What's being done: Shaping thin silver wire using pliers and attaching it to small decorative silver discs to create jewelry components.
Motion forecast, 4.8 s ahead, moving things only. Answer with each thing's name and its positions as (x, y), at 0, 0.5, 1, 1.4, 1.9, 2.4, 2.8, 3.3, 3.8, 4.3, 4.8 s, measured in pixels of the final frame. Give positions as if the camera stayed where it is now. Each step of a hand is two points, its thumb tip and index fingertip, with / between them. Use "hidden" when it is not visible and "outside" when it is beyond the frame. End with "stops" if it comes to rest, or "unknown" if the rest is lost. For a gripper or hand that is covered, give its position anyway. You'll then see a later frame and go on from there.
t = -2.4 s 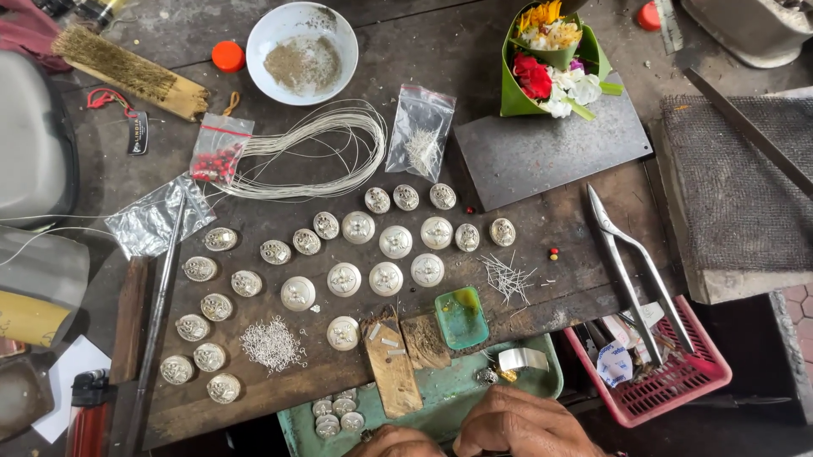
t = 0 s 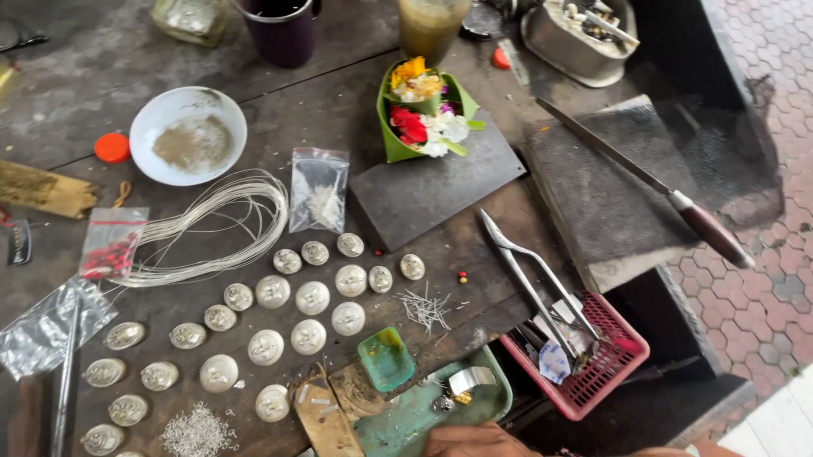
steel pliers: (527, 270) (528, 280) (532, 252) (649, 295) outside outside outside outside outside outside outside

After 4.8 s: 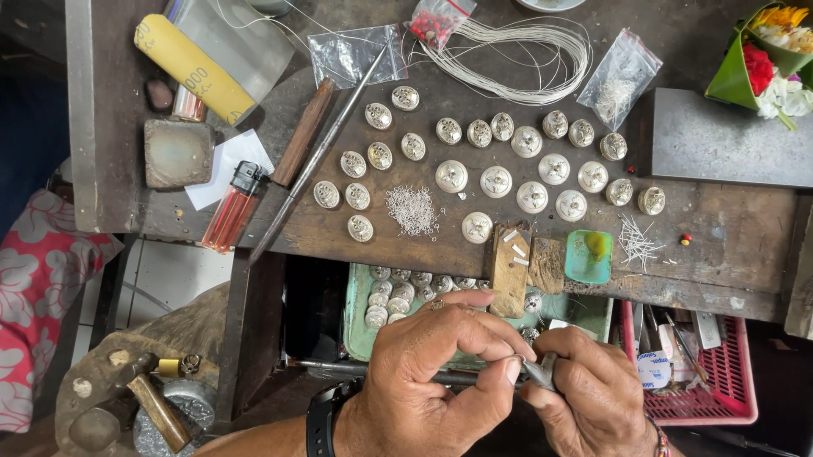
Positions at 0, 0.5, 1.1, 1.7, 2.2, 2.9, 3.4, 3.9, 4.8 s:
steel pliers: (541, 373) (537, 367) (530, 359) (533, 361) (537, 369) (530, 370) (531, 374) (631, 379) (614, 358)
short thin silver wire: (521, 361) (517, 352) (506, 334) (511, 341) (516, 351) (512, 354) (512, 357) (566, 395) (558, 363)
left hand: (509, 356)/(501, 362) (506, 349)/(495, 356) (491, 337)/(484, 349) (502, 344)/(489, 349) (506, 351)/(495, 356) (500, 351)/(488, 360) (504, 355)/(490, 361) (565, 381)/(564, 376) (556, 352)/(557, 353)
right hand: (533, 392)/(549, 387) (537, 394)/(546, 388) (532, 389)/(517, 391) (539, 388)/(519, 392) (549, 393)/(527, 416) (543, 391)/(515, 415) (535, 396)/(541, 419) (566, 393)/(597, 412) (556, 382)/(601, 390)

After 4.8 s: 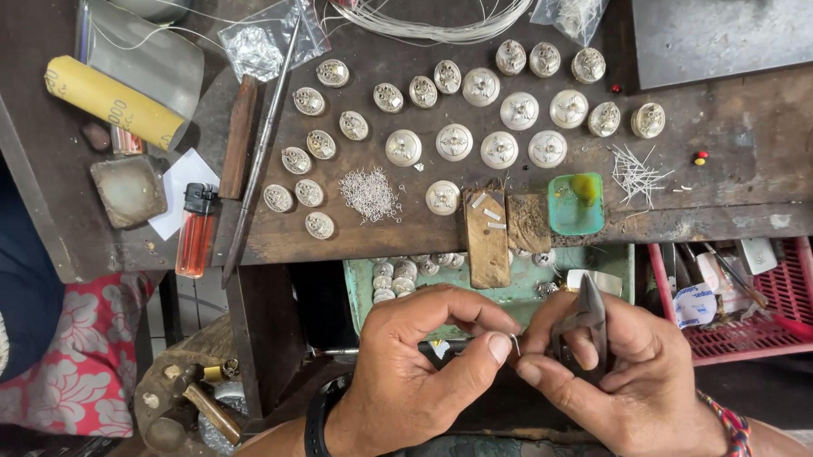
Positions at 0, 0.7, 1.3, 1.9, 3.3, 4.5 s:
steel pliers: (587, 328) (514, 343) (510, 341) (508, 341) (505, 327) (509, 329)
short thin silver wire: (516, 345) (485, 351) (487, 351) (483, 349) (480, 331) (480, 336)
left hand: (501, 339)/(509, 337) (447, 313)/(459, 316) (449, 311)/(460, 316) (444, 309)/(452, 321) (443, 305)/(449, 313) (453, 305)/(452, 317)
right hand: (523, 362)/(572, 366) (527, 364)/(486, 386) (527, 365)/(520, 405) (514, 366)/(533, 383) (511, 353)/(521, 346) (511, 352)/(545, 358)

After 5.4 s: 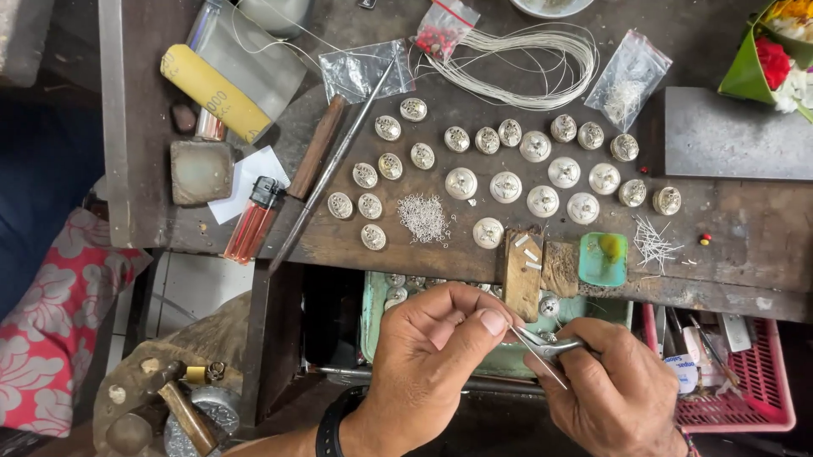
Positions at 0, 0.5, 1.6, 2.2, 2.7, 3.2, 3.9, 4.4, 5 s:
steel pliers: (554, 348) (551, 350) (550, 359) (559, 365) (557, 360) (542, 362) (536, 365) (551, 365) (606, 393)
short thin silver wire: (537, 357) (538, 359) (548, 364) (560, 368) (557, 365) (551, 340) (551, 347) (564, 344) (551, 363)
left hand: (499, 317)/(510, 322) (500, 319)/(508, 323) (507, 326)/(515, 333) (513, 334)/(527, 344) (517, 334)/(524, 346) (513, 331)/(518, 331) (512, 329)/(519, 335) (526, 335)/(526, 334) (500, 345)/(496, 341)
right hand: (533, 352)/(567, 358) (528, 349)/(566, 364) (538, 363)/(565, 371) (546, 370)/(577, 372) (543, 364)/(573, 368) (538, 384)/(529, 362) (535, 381)/(540, 377) (556, 387)/(562, 388) (642, 422)/(647, 419)

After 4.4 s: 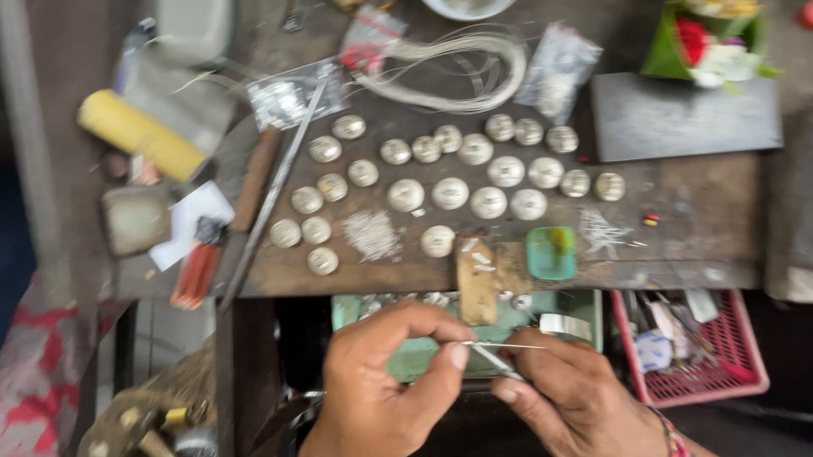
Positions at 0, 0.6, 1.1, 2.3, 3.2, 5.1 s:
steel pliers: (503, 366) (550, 388) outside outside stops
short thin silver wire: (504, 345) (499, 365) (482, 352) (497, 368) (473, 395) (353, 341)
pink plastic tool basket: (689, 345) (689, 345) (689, 345) (728, 344) (694, 344) (671, 341)
left hand: (458, 344)/(462, 342) (455, 351)/(450, 347) (447, 374)/(441, 365) (476, 395)/(466, 393) (466, 398)/(453, 407) (354, 348)/(376, 367)
right hand: (503, 389)/(514, 387) (579, 416)/(592, 409) outside (652, 330)/(671, 330) (667, 376)/(670, 388) (716, 315)/(760, 295)

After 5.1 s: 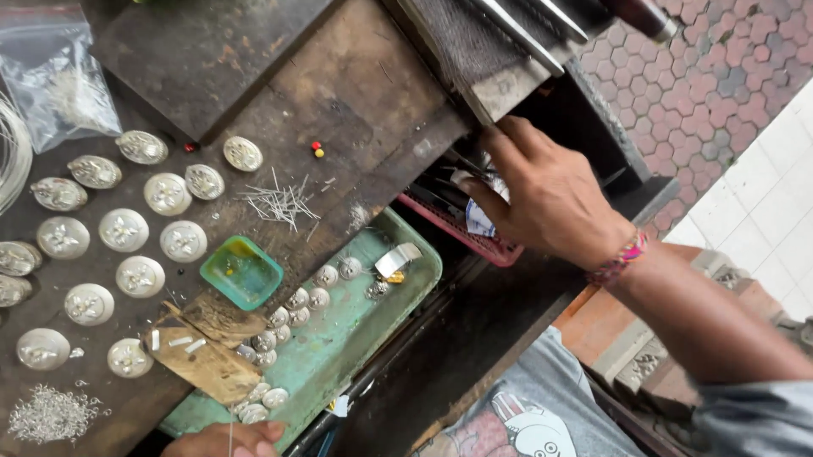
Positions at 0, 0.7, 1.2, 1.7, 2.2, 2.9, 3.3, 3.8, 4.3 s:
short thin silver wire: (231, 438) (236, 454) outside (244, 456) (249, 441) (256, 436) (255, 430) (263, 438) (253, 443)
pink plastic tool basket: (470, 213) (474, 210) (474, 213) (487, 185) (485, 185) (483, 194) stops
perforated metal drawplate: hidden hidden hidden hidden (447, 170) (484, 155) (481, 166) stops
thin dark metal tool: (595, 195) (595, 195) (595, 195) (595, 195) (595, 195) (595, 195) (595, 195) (586, 202) (650, 214)
left hand: (236, 444)/(278, 431) outside outside outside outside outside outside outside outside
right hand: (462, 179)/(480, 131) (462, 159)/(509, 168) (473, 134)/(500, 143) (451, 202)/(466, 222) (479, 205)/(482, 221) (493, 157)/(503, 150) (594, 123)/(599, 124) (606, 197)/(604, 178) (713, 226)/(705, 193)

